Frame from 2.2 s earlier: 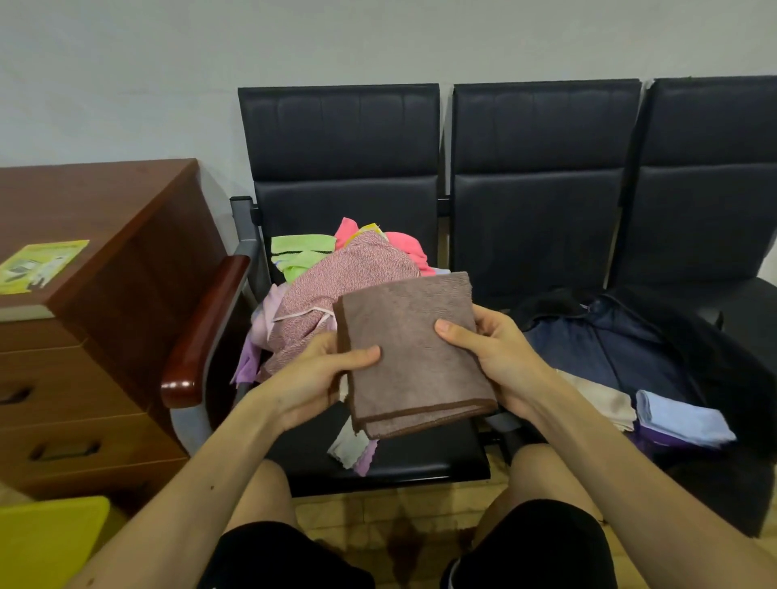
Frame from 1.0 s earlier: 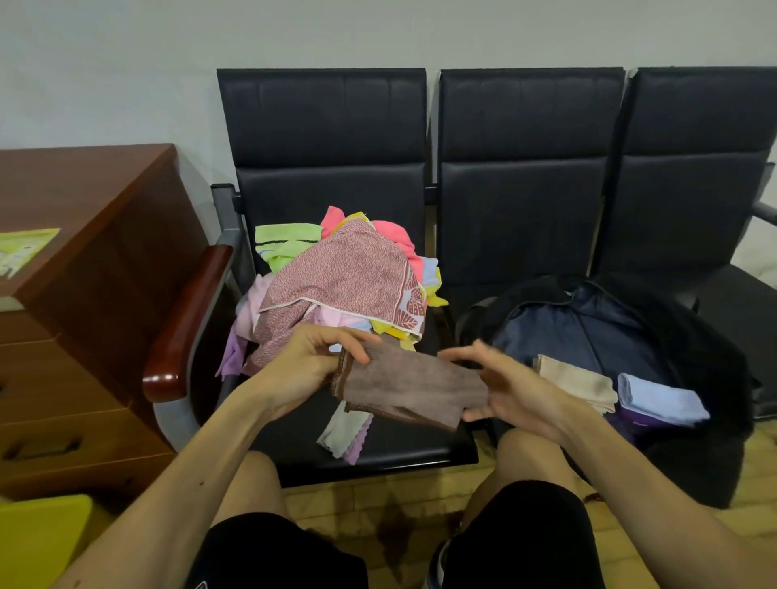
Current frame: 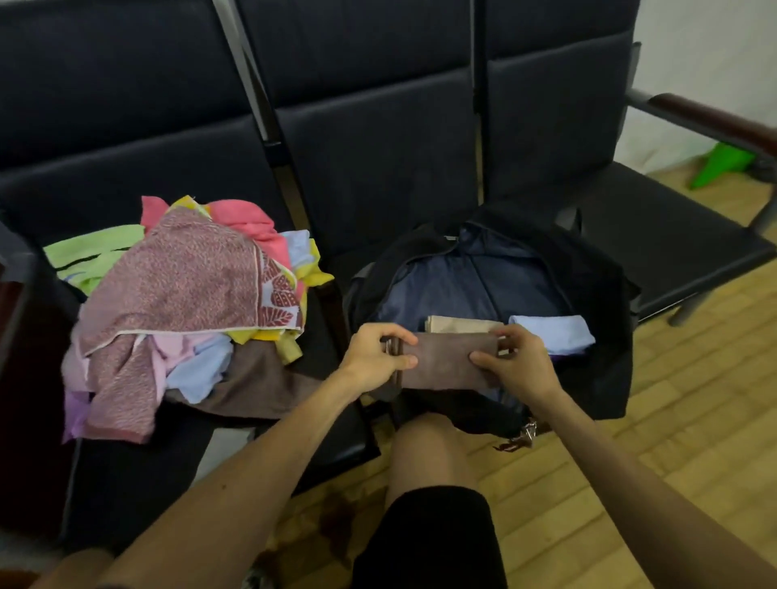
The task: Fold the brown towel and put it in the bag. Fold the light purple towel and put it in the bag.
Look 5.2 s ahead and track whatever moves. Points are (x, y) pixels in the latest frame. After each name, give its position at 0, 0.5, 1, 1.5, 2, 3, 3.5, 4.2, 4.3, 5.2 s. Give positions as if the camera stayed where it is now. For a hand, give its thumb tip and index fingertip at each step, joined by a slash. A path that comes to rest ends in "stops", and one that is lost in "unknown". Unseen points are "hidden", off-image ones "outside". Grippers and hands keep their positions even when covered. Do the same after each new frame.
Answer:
brown towel: (447, 361) (473, 336) (472, 336) (457, 344) stops
light purple and grey towel: (223, 454) (223, 454) (223, 454) (223, 454) (235, 457) (213, 458) (177, 410) (239, 396) (244, 394) (233, 472)
left hand: (418, 364)/(418, 346) (450, 341)/(446, 324) (449, 346)/(443, 324) (319, 403)/(319, 400) (232, 489)/(218, 497) (162, 445)/(169, 447) (63, 377)/(68, 391) (67, 449)/(93, 436) (78, 454)/(85, 476) (159, 444)/(181, 459)
right hand: (471, 355)/(489, 332) (488, 334)/(508, 318) (490, 334)/(509, 316) (378, 406)/(379, 389) (243, 475)/(239, 475) (186, 425)/(188, 434) (69, 398)/(105, 368) (269, 353)/(277, 358) (263, 351)/(279, 360) (198, 456)/(195, 472)

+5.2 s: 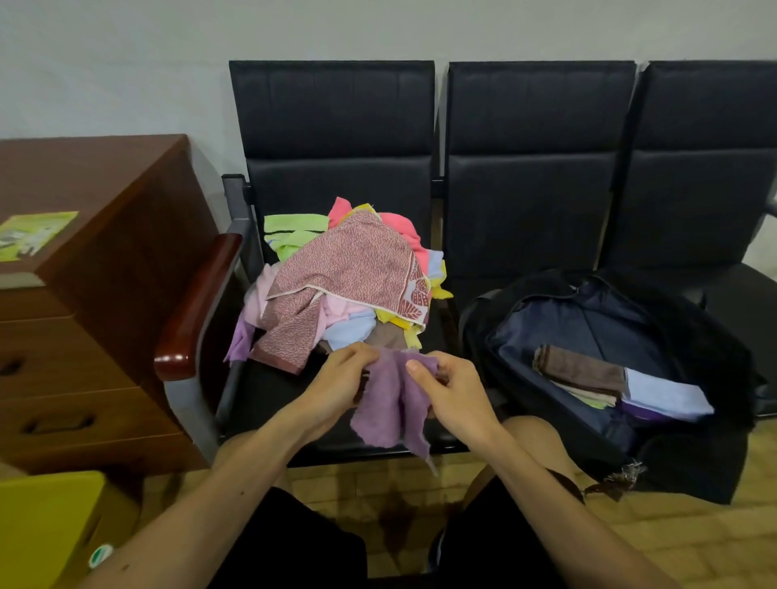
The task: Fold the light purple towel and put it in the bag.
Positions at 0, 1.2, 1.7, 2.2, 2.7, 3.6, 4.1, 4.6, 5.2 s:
light purple and grey towel: (395, 400) (398, 395) (409, 397) (421, 416) (421, 389) (425, 381) (474, 392) (578, 394) (578, 375)
left hand: (377, 350)/(388, 365) (413, 383)/(399, 367) (390, 353)/(407, 348) (405, 399)/(415, 410) (396, 407)/(367, 316) (388, 362)/(421, 336) (454, 369)/(460, 380) (560, 387)/(571, 369) (563, 370)/(569, 354)
right hand: (409, 363)/(403, 374) (415, 379)/(388, 373) (420, 374)/(404, 372) (417, 381)/(410, 378) (430, 391)/(427, 366) (470, 349)/(432, 362) (493, 379)/(487, 372) (597, 390)/(598, 392) (590, 367)/(607, 375)

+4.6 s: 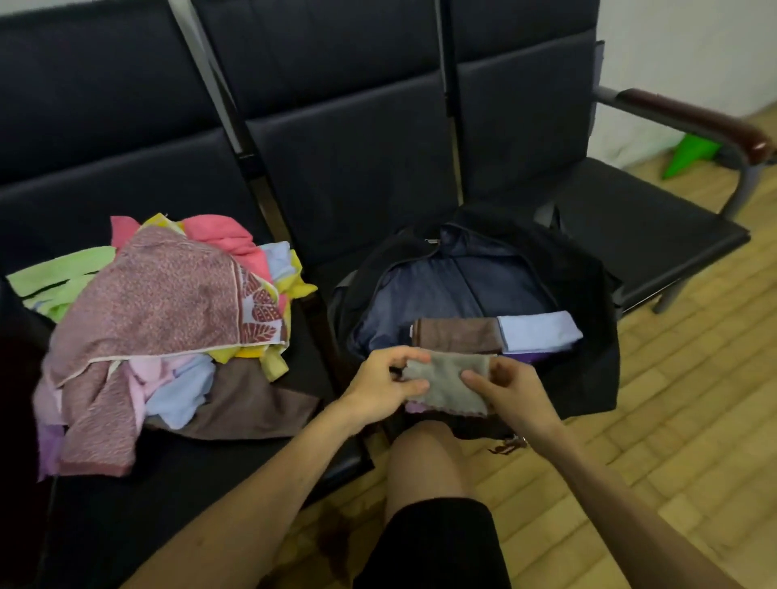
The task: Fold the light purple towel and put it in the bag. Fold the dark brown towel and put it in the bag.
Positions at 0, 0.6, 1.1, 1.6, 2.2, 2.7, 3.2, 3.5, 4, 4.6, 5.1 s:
light purple and grey towel: (447, 383) (458, 339) (444, 329) (445, 341) stops
dark brown towel: (246, 404) (246, 404) (246, 404) (242, 397) (228, 399) (165, 429) (69, 462) (29, 410) (129, 450) (158, 536) (119, 587)
left hand: (426, 384)/(430, 360) (440, 343)/(443, 322) (402, 347)/(403, 346) (300, 424)/(295, 414) (278, 420)/(281, 419) (137, 347)/(134, 351) outside outside outside (9, 521)/(27, 509) (108, 516)/(122, 492)
right hand: (462, 375)/(465, 373) (464, 330)/(484, 331) (445, 313)/(460, 309) (319, 410)/(306, 399) (284, 429)/(289, 405) (146, 334)/(135, 341) outside outside (154, 235)/(125, 262) (275, 385)/(262, 398) (156, 487)/(131, 498)

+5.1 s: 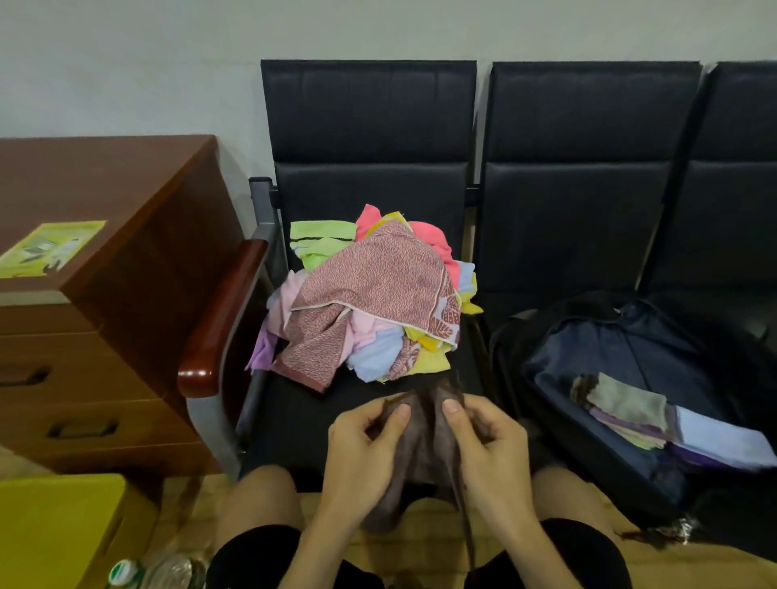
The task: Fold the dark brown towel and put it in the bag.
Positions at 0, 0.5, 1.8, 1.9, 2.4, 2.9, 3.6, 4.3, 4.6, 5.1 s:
dark brown towel: (422, 455) (414, 468) (428, 394) (433, 399) (422, 461) (431, 475) (478, 405) (479, 412) (471, 396) (454, 406)
left hand: (403, 408)/(413, 396) (414, 407)/(433, 399) (377, 345)/(399, 342) (378, 346)/(400, 341) (364, 336)/(389, 343) (420, 411)/(424, 405) (418, 402)/(430, 362) (402, 318)/(430, 320) (413, 319)/(435, 320) (394, 334)/(409, 320)
right hand: (448, 403)/(436, 402) (424, 411)/(411, 406) (470, 351)/(465, 343) (475, 350)/(470, 346) (449, 410)/(424, 410) (453, 438)/(442, 422) (510, 400)/(490, 345) (538, 329)/(517, 309) (529, 337)/(500, 344) (475, 395)/(469, 363)

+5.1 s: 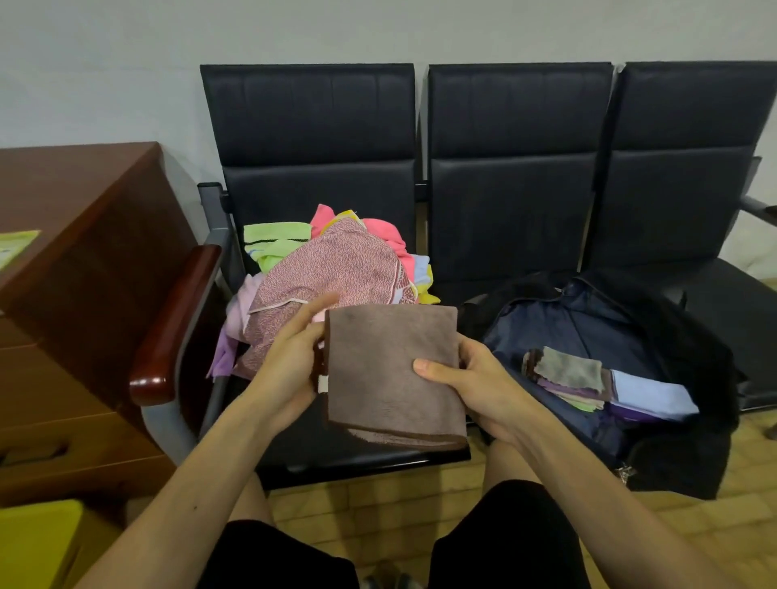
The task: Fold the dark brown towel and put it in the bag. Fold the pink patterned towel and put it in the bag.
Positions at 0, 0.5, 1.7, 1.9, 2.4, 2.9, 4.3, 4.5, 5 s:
dark brown towel: (393, 374) (403, 398) (429, 425) (456, 415) (591, 427) (650, 394) (643, 392) stops
pink patterned towel: (330, 272) (330, 272) (330, 272) (330, 272) (330, 272) (330, 272) (333, 284) (331, 285) (329, 289)
left hand: (338, 316)/(351, 303) (383, 389)/(388, 377) (349, 421)/(398, 428) (389, 415)/(436, 391) (574, 419)/(582, 393) (628, 378)/(638, 365) (362, 309)/(362, 306) (338, 312)/(345, 300) (343, 302)/(343, 304)
right hand: (413, 363)/(411, 338) (421, 375)/(423, 354) (452, 419)/(449, 375) (480, 413)/(490, 359) (621, 416)/(666, 406) (672, 387)/(694, 379) (408, 318)/(407, 319) (383, 326)/(368, 318) (369, 323)/(370, 317)

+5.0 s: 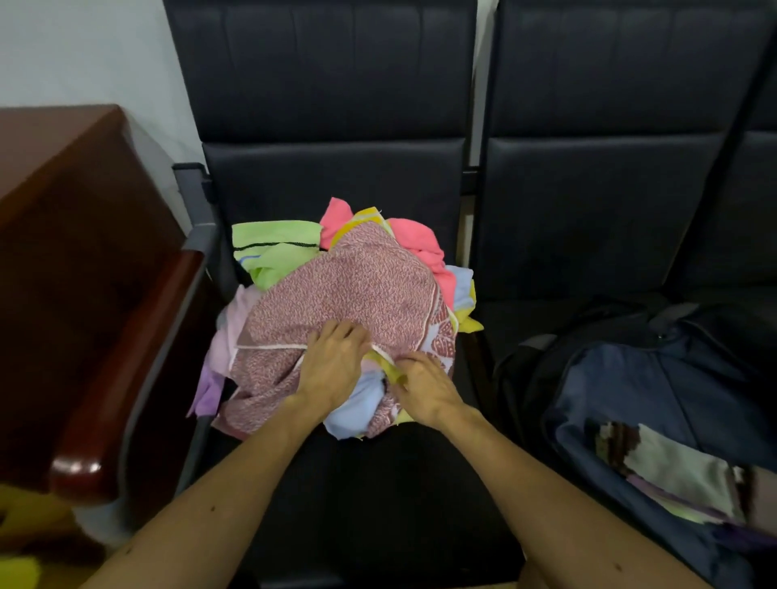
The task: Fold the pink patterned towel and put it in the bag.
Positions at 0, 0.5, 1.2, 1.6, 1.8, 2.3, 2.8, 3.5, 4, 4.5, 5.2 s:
pink patterned towel: (342, 304) (324, 355) (419, 397) (506, 483) (464, 481) (357, 451) (391, 507) (405, 508) (400, 572) (407, 587) (395, 545)
left hand: (360, 346)/(360, 348) (393, 248)/(397, 264) (211, 335)/(224, 371) unknown
right hand: (395, 381)/(397, 366) (362, 365)/(419, 326) (610, 500)/outside unknown

